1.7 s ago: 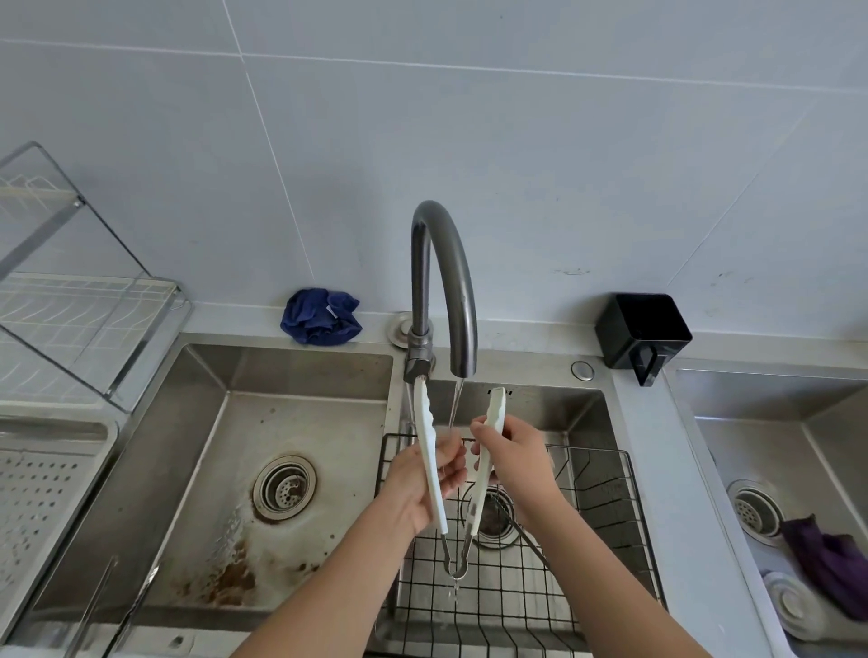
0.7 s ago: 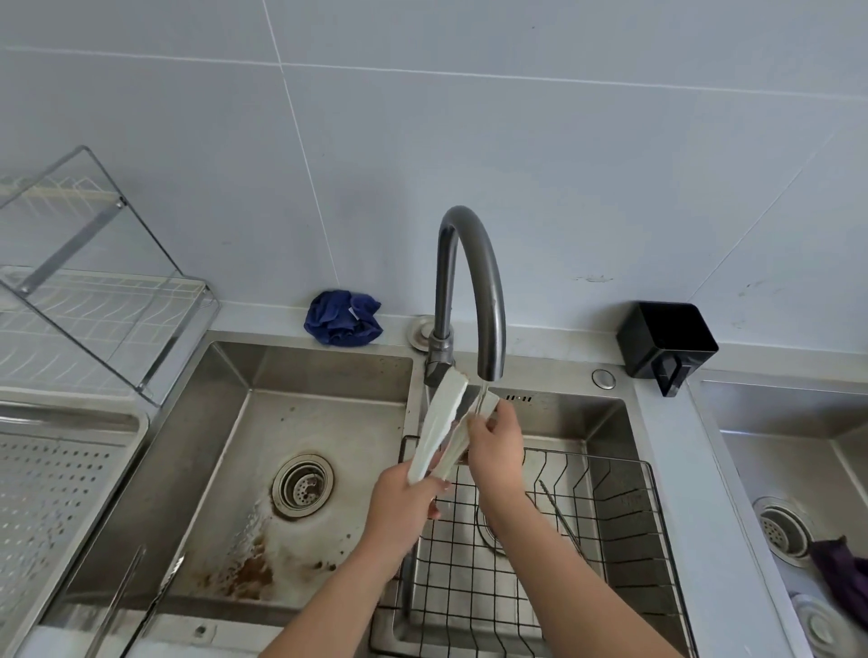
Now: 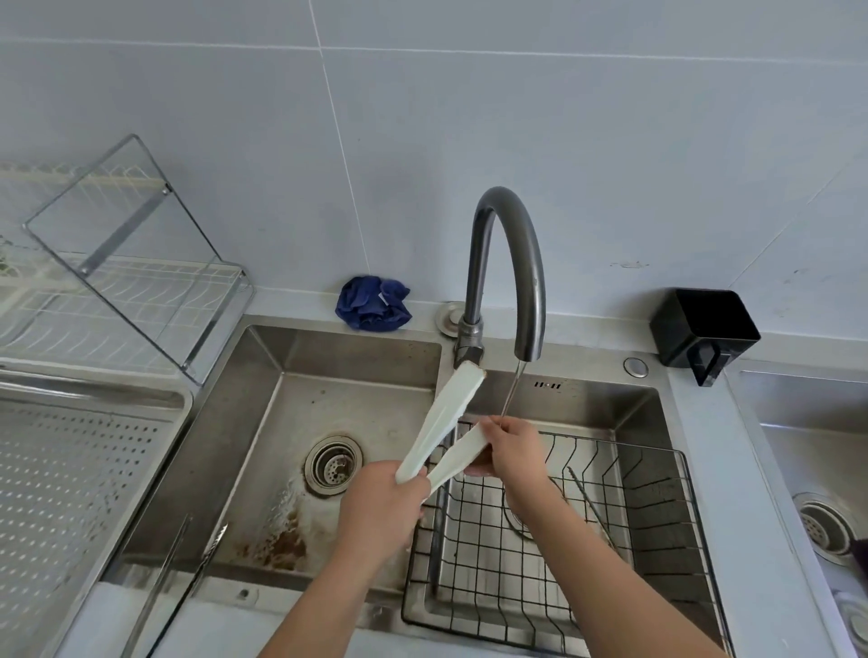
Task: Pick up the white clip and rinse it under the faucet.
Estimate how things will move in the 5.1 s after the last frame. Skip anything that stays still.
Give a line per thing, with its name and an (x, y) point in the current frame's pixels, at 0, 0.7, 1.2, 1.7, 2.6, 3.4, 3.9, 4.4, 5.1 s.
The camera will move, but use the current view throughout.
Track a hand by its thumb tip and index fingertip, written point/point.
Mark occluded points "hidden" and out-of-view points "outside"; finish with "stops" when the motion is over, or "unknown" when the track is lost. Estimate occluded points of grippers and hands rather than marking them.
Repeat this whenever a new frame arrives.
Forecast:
white plastic tongs: (434, 448) (436, 445) (440, 438) (439, 449) (473, 473) (466, 469) (454, 466) (448, 465) (447, 451)
left hand: (421, 482)/(430, 487) (411, 455)/(407, 486) (420, 450)/(419, 473) (430, 473)/(442, 474) (481, 482)/(509, 491) (479, 499)/(485, 488) (464, 491)/(470, 496) (451, 493)/(463, 492) (448, 478)/(456, 487)
right hand: (486, 426)/(472, 430) (487, 428)/(471, 432) (461, 441)/(468, 424) (493, 417)/(484, 425) (489, 404)/(484, 419) (496, 421)/(491, 412) (495, 413)/(480, 417) (492, 424)/(475, 423) (441, 466)/(460, 430)

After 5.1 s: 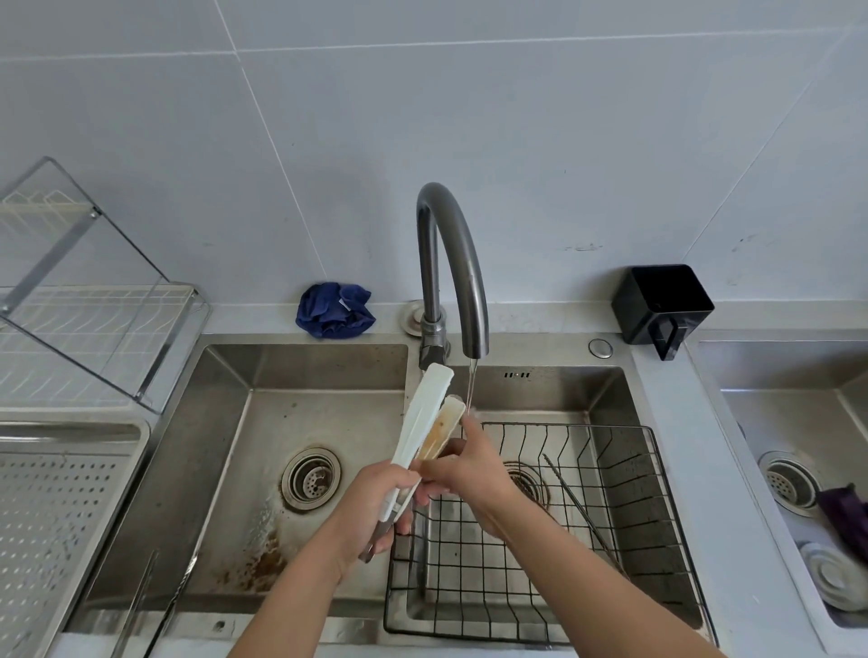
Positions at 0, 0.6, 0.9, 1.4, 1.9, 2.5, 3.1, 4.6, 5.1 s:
white plastic tongs: (415, 454) (418, 469) (418, 476) (409, 463) (411, 453) (428, 444) (450, 432) (434, 450) (430, 448)
left hand: (415, 482)/(427, 489) (433, 511)/(433, 493) (421, 507)/(437, 490) (402, 492)/(419, 480) (399, 477)/(411, 478) (427, 473)/(443, 458) (452, 473)/(462, 456) (435, 472)/(440, 485) (420, 464)/(427, 469)
right hand: (411, 470)/(429, 431) (460, 419)/(446, 427) (467, 433)/(457, 443) (456, 437)/(441, 433) (459, 434)/(442, 431) (473, 402)/(463, 398) (481, 388)/(477, 395) (473, 394)/(466, 417) (468, 412)/(454, 410)

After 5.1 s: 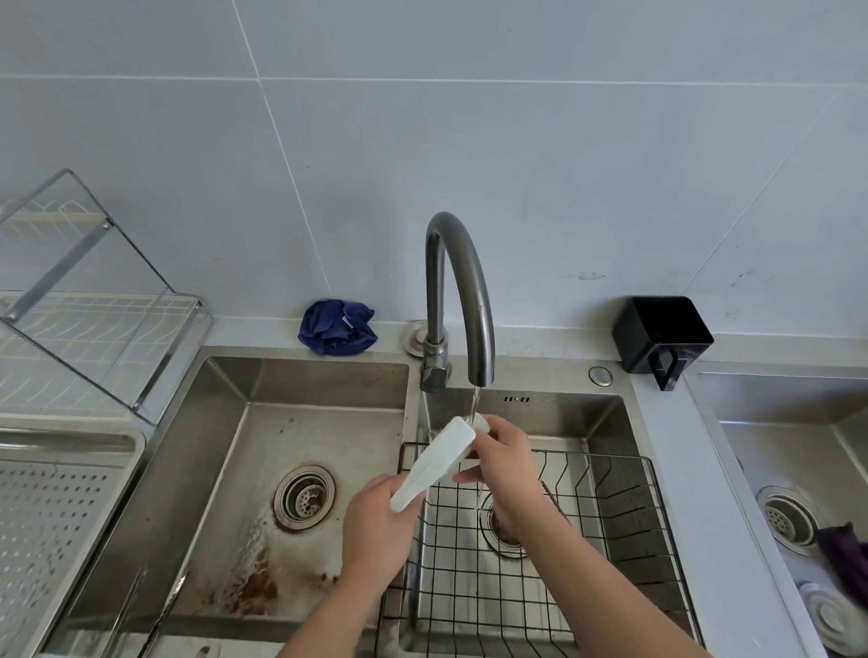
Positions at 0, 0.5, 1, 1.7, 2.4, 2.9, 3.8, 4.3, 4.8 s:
white plastic tongs: (429, 472) (450, 464) (475, 452) (448, 460) (482, 474) (454, 477) (497, 513) (503, 562) (494, 570)
left hand: (418, 488)/(425, 494) (467, 457)/(473, 504) (471, 442)/(493, 489) (453, 441)/(466, 461) (458, 437)/(488, 445) (433, 441)/(456, 467) (470, 480)/(476, 473) (442, 587)/(437, 534) (426, 581)/(427, 538)
right hand: (468, 437)/(454, 434) (440, 391)/(445, 415) (465, 391)/(493, 379) (481, 398)/(475, 392) (478, 411)/(480, 418) (496, 407)/(460, 420) (513, 477)/(511, 486) (529, 526)/(542, 504) (476, 571)/(476, 562)

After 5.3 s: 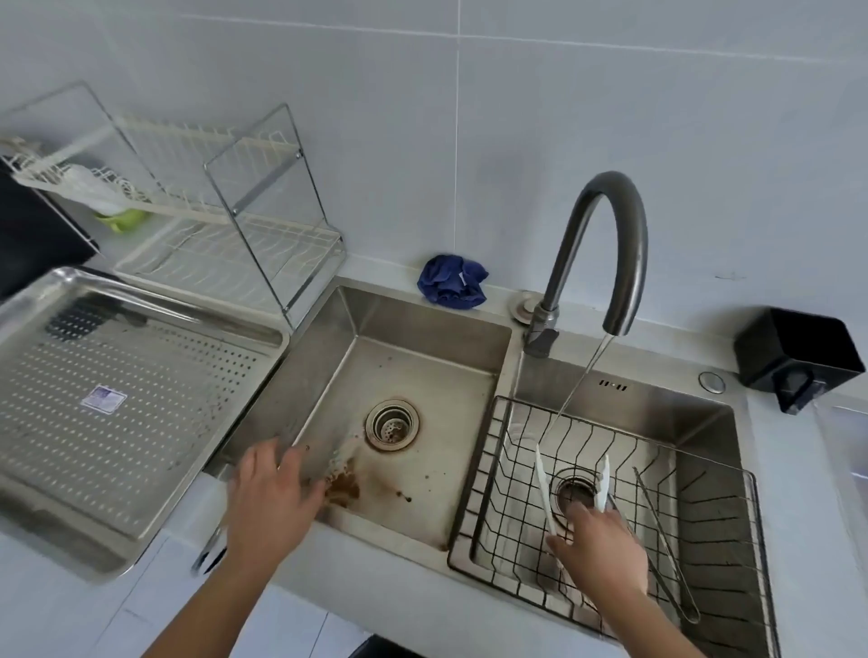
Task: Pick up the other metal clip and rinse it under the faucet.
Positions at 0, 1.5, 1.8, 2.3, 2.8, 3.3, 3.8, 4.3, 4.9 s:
white plastic tongs: (575, 516) (661, 482) stops
stainless steel tongs: (231, 522) (468, 434) (520, 432) (527, 457) (514, 450) (510, 439) (513, 440) (522, 439) (525, 438)
left hand: (313, 495)/(292, 471) (493, 427)/(490, 406) (540, 438)/(532, 413) (532, 442)/(539, 448) (523, 453)/(531, 447) (507, 440)/(524, 442) (509, 431)/(528, 446) (519, 430)/(538, 442) (520, 426)/(535, 442)
right hand: (546, 532)/(566, 522) (559, 479)/(558, 482) (526, 413)/(526, 433) (563, 417)/(558, 412) (546, 413)/(530, 406) (544, 401)/(534, 400) (538, 413)/(529, 398) (551, 404)/(538, 409) (554, 407)/(544, 405)

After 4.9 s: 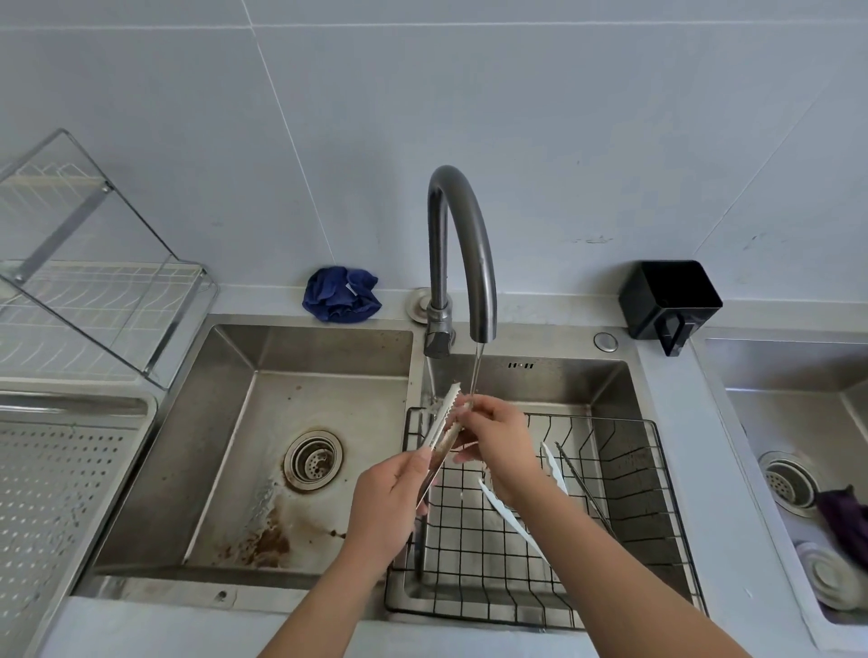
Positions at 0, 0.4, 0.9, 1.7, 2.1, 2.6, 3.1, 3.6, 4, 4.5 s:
stainless steel tongs: (431, 457) (432, 458) (432, 462) (435, 458) (439, 446) (431, 456) (456, 421) (454, 444) (441, 457) (437, 462)
left hand: (425, 445)/(443, 458) (425, 450)/(442, 464) (411, 435)/(437, 450) (415, 428)/(435, 432) (438, 441)/(446, 433) (422, 446)/(429, 446) (451, 395)/(470, 394) (462, 428)/(488, 430) (463, 468)/(461, 431) (453, 494)/(457, 484)
right hand: (460, 411)/(449, 412) (459, 408)/(451, 415) (465, 378)/(460, 394) (457, 397)/(451, 385) (471, 408)/(458, 399) (456, 392)/(445, 410) (460, 410)/(455, 411) (471, 385)/(468, 379) (463, 384)/(455, 402) (462, 396)/(451, 401)

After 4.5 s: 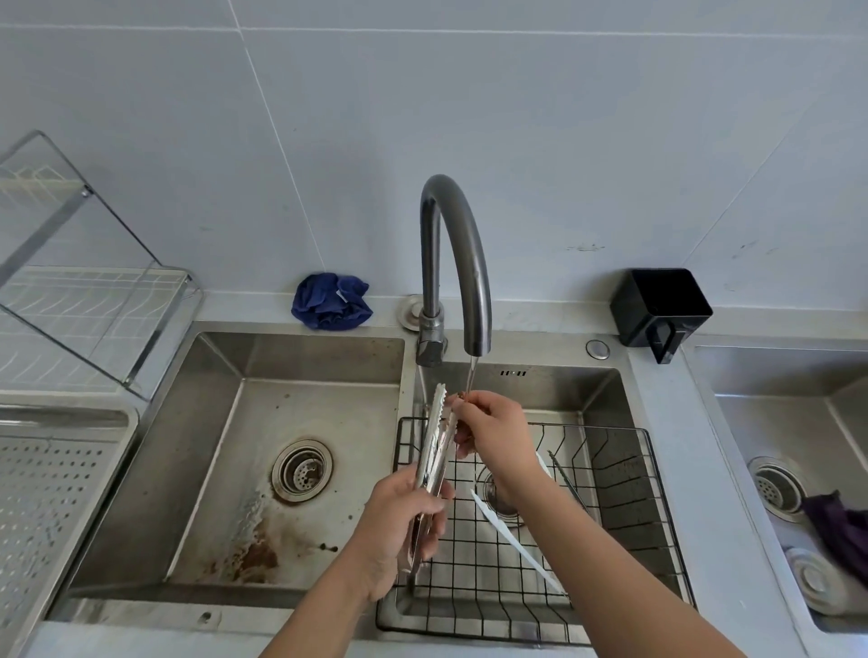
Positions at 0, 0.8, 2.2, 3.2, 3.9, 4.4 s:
stainless steel tongs: (430, 475) (424, 472) (427, 465) (464, 421) (461, 416) (437, 443)
left hand: (447, 509)/(451, 498) (433, 489)/(450, 480) (430, 487)/(450, 450) (462, 398)/(481, 423) (434, 361)/(491, 404) (420, 408)/(453, 464)
right hand: (456, 407)/(444, 412) (455, 412)/(442, 410) (465, 388)/(462, 418) (471, 366)/(453, 373) (441, 397)/(454, 385) (429, 367)/(425, 368)

